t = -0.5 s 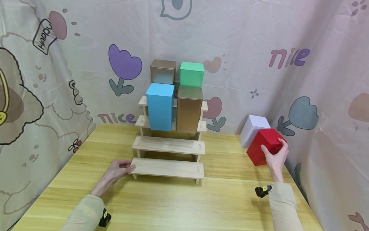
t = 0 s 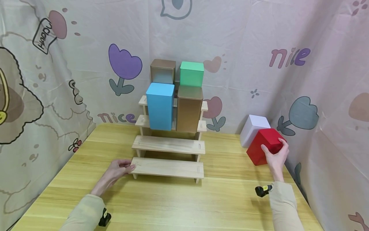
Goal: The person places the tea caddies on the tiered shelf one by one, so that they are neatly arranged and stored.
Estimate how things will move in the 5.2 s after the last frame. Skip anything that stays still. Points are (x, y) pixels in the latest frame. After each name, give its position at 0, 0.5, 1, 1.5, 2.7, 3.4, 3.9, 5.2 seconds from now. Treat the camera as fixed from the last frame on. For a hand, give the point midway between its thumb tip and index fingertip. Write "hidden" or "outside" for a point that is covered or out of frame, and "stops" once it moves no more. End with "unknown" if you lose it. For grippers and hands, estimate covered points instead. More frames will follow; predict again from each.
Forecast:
red tea caddy: (265, 146) (266, 146) (265, 144) (263, 142) (255, 133) (246, 129) (239, 129) (210, 133)
right hand: (272, 143) (272, 143) (273, 141) (273, 137) (264, 128) (256, 125) (248, 123) (218, 126)

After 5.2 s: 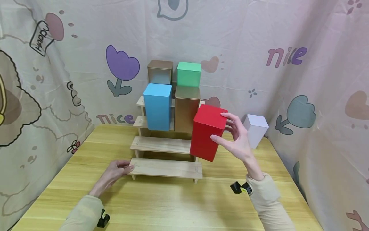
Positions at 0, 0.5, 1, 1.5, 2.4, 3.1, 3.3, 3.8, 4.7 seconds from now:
red tea caddy: (208, 133) (194, 134) (182, 135) (173, 134) (159, 134) (155, 135) stops
right hand: (215, 126) (199, 127) (187, 127) (176, 127) (162, 126) (157, 127) stops

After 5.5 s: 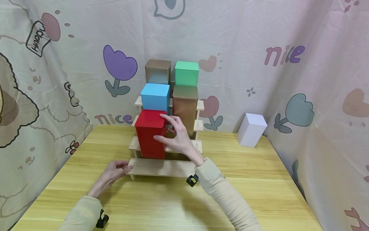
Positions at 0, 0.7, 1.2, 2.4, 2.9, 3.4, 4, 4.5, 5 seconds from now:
right hand: (154, 126) (153, 126) (154, 126) (160, 122) (174, 117) (200, 108) (232, 109) (242, 116) (245, 125)

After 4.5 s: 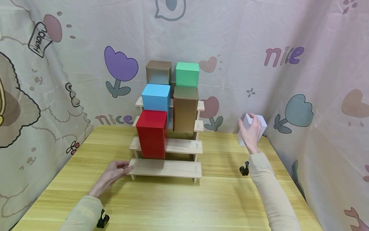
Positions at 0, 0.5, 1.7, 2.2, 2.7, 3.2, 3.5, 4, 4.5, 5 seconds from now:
white tea caddy: (253, 130) (252, 130) (250, 132) (245, 134) stops
right hand: (242, 117) (245, 125) (243, 128) (242, 128) (243, 128) (246, 127) stops

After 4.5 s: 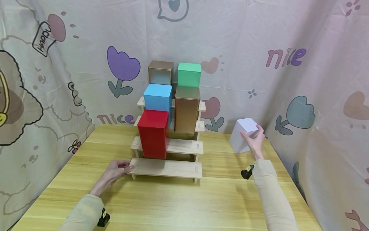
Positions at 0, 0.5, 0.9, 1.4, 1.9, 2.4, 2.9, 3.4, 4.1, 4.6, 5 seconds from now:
white tea caddy: (244, 135) (244, 134) (244, 133) (243, 130) (240, 127) (235, 125) (229, 128) (221, 131) (210, 135) (201, 137) (195, 137)
right hand: (249, 130) (249, 128) (249, 126) (250, 123) (248, 119) (242, 117) (237, 118) (228, 121) (215, 126) (206, 127) (200, 128)

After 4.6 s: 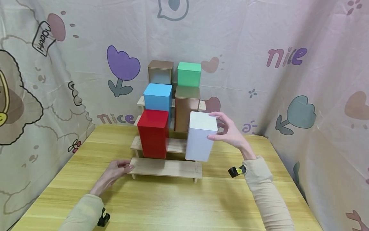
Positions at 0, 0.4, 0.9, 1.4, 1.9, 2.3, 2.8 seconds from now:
white tea caddy: (201, 137) (195, 137) (191, 137) (189, 137) (188, 136) stops
right hand: (206, 127) (200, 127) (195, 128) (195, 126) (193, 126) stops

